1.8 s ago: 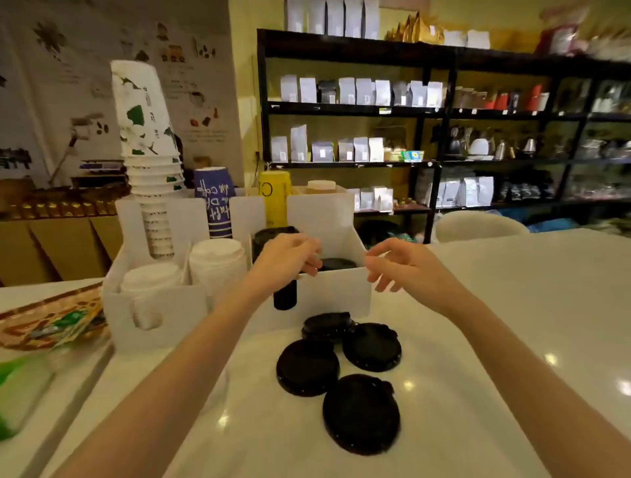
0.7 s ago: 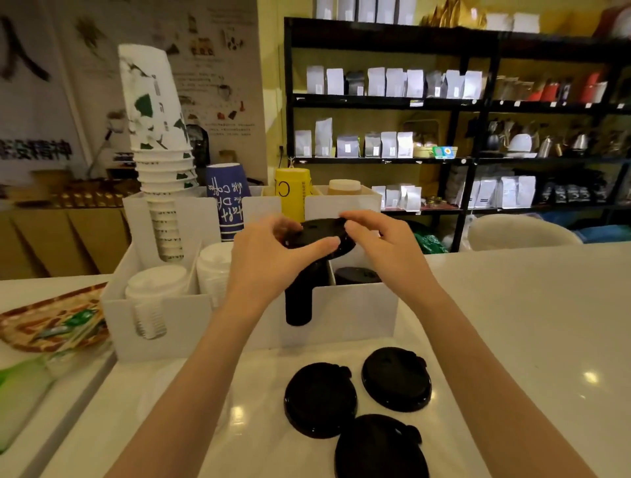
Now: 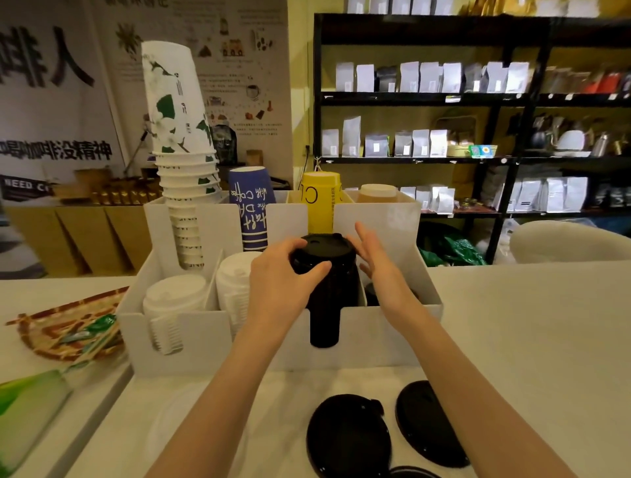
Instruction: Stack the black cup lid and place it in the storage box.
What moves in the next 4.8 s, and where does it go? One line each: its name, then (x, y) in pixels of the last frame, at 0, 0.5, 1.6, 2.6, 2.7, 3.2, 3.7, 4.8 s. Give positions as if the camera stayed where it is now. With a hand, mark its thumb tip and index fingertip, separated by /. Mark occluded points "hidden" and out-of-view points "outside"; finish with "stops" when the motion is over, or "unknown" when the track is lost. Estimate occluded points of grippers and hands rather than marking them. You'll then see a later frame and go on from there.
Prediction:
black cup lid: (436, 423) (436, 423) (436, 423) (403, 291) (384, 271) (325, 238) (321, 248) (318, 255)
left hand: (327, 257)/(306, 232) (325, 265)/(308, 239) (460, 431)/(421, 349) (418, 311)/(390, 258) (396, 290)/(364, 238) (328, 253)/(307, 216) (324, 256)/(311, 233) (354, 339)/(342, 294)
right hand: (367, 229)/(352, 220) (365, 236)/(344, 233) (489, 347)/(463, 343) (470, 262)/(429, 264) (447, 241)/(409, 245) (375, 223)/(362, 208) (361, 234)/(354, 219) (383, 302)/(374, 280)

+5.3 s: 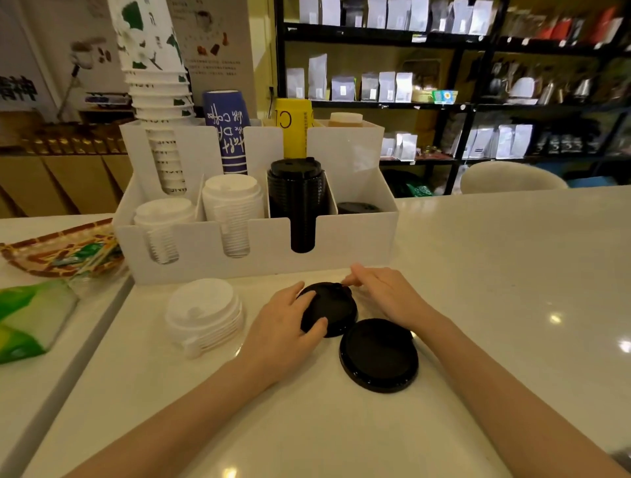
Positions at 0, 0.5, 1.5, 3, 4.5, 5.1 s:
black cup lid: (327, 309) (322, 300) (306, 141) (297, 160) (299, 166) (299, 166)
black cup lid: (379, 354) (379, 354) (379, 354) hidden (371, 346) (363, 300)
left hand: (327, 312)/(316, 277) (333, 317)/(315, 274) (313, 160)/(292, 127) (299, 171)/(284, 148) (399, 389)/(367, 297) (390, 328)/(363, 270)
right hand: (354, 264)/(339, 280) (350, 262)/(331, 276) (343, 127)/(324, 122) (334, 152)/(313, 155) (419, 300)/(389, 317) (407, 259)/(377, 266)

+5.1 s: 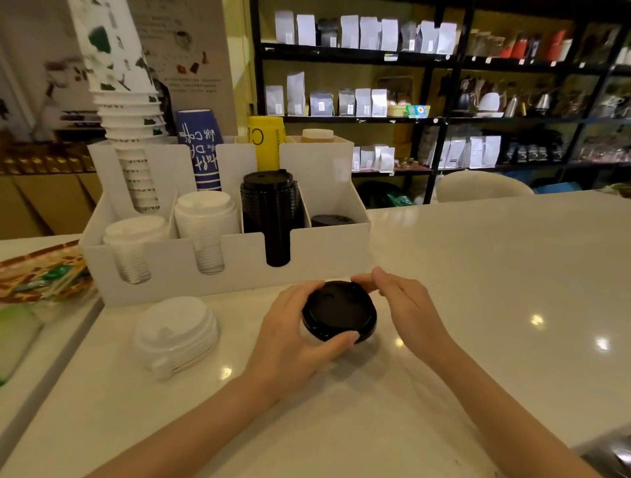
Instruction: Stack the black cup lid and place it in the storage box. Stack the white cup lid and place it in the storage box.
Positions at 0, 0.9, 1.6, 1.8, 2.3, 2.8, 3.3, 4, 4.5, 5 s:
black cup lid: (339, 310) (269, 153) (269, 170) (269, 171) (270, 171) (273, 170) (268, 173) stops
left hand: (360, 337)/(333, 281) (272, 160)/(255, 142) (279, 173)/(253, 158) (277, 174)/(253, 158) (280, 174)/(256, 158) (282, 176)/(260, 152) (274, 186)/(259, 165) (262, 179)/(246, 147) (200, 309)/(130, 248) (205, 357)/(150, 292)
right hand: (376, 269)/(349, 277) (308, 140)/(293, 135) (306, 157)/(295, 145) (306, 157)/(294, 151) (301, 162)/(286, 166) (298, 166)/(285, 161) (300, 165)/(288, 164) (281, 165)/(281, 137) (190, 266)/(177, 238) (188, 312)/(177, 302)

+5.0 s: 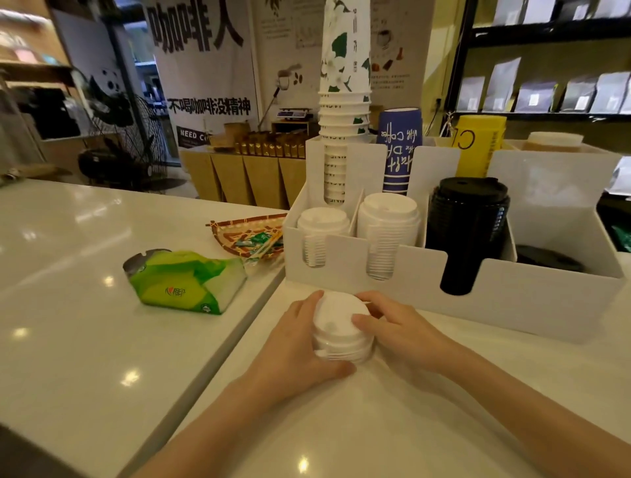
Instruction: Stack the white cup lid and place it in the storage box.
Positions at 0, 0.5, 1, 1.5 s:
stack of white cup lids: (341, 326) (334, 284) (323, 177) (326, 202)
left hand: (358, 366)/(324, 282) (351, 320)/(323, 258) (332, 201)/(301, 156) (334, 221)/(310, 192)
right hand: (352, 313)/(343, 299) (356, 277)/(344, 261) (336, 162)/(333, 147) (339, 190)/(331, 183)

